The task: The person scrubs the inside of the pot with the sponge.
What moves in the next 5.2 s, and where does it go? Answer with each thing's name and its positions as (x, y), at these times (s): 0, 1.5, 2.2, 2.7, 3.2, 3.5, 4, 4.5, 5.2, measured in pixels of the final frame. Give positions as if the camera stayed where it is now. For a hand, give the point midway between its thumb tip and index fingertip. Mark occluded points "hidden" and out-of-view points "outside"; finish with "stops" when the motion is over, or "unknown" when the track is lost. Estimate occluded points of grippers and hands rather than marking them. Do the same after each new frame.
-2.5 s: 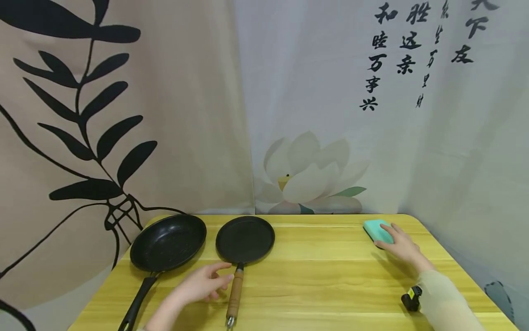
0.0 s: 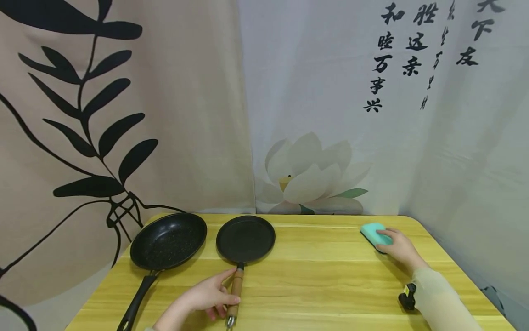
teal sponge: (374, 235) (337, 233) (309, 237) (291, 236) (278, 238) (273, 239) (267, 239) (264, 241) (262, 245)
right hand: (371, 238) (333, 234) (306, 239) (289, 239) (276, 241) (272, 243) (266, 243) (263, 245) (261, 248)

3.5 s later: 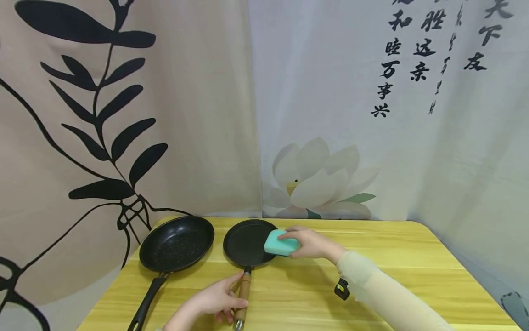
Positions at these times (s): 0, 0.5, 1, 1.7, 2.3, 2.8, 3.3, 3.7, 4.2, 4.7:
teal sponge: (281, 243) (274, 242) (272, 245) (270, 249) (273, 251) (274, 256) (268, 257) (265, 257) (259, 256) (254, 253)
left hand: (242, 286) (241, 287) (241, 287) (241, 287) (245, 291) (250, 295) stops
right hand: (279, 247) (273, 246) (271, 248) (268, 252) (271, 254) (272, 258) (268, 259) (265, 260) (258, 260) (251, 258)

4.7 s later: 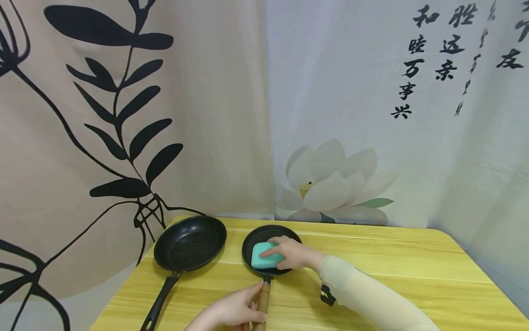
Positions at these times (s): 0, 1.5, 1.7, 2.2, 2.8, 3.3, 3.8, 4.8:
teal sponge: (266, 256) (258, 243) (258, 242) (262, 238) (270, 236) (273, 236) (277, 241) (282, 250)
right hand: (263, 261) (254, 247) (255, 247) (259, 243) (267, 240) (270, 240) (274, 245) (278, 255)

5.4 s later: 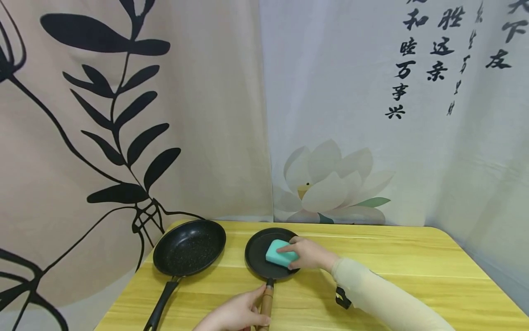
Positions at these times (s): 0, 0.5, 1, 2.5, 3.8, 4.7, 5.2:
teal sponge: (281, 254) (276, 257) (271, 259) (265, 256) (261, 250) stops
right hand: (277, 259) (273, 263) (267, 265) (263, 260) (256, 254) stops

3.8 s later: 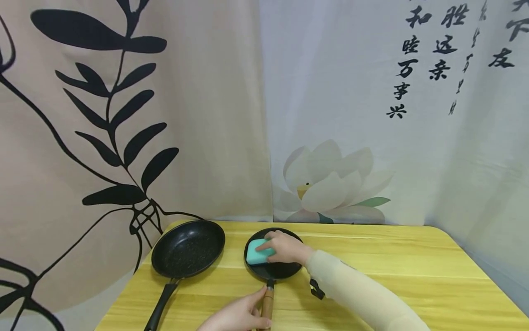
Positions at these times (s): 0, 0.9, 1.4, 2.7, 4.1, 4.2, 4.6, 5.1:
teal sponge: (260, 251) (260, 249) (261, 247) (269, 240) (277, 243) (278, 243) (281, 247) (282, 253)
right hand: (256, 255) (257, 253) (258, 251) (266, 245) (275, 247) (275, 248) (277, 252) (280, 257)

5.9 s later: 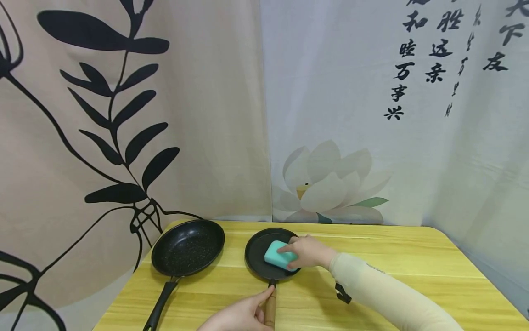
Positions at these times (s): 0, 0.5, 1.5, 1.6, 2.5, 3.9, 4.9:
teal sponge: (280, 256) (277, 258) (271, 258) (270, 258) (261, 255) (267, 243) (277, 241)
right hand: (277, 260) (272, 262) (267, 264) (266, 264) (257, 260) (263, 246) (273, 245)

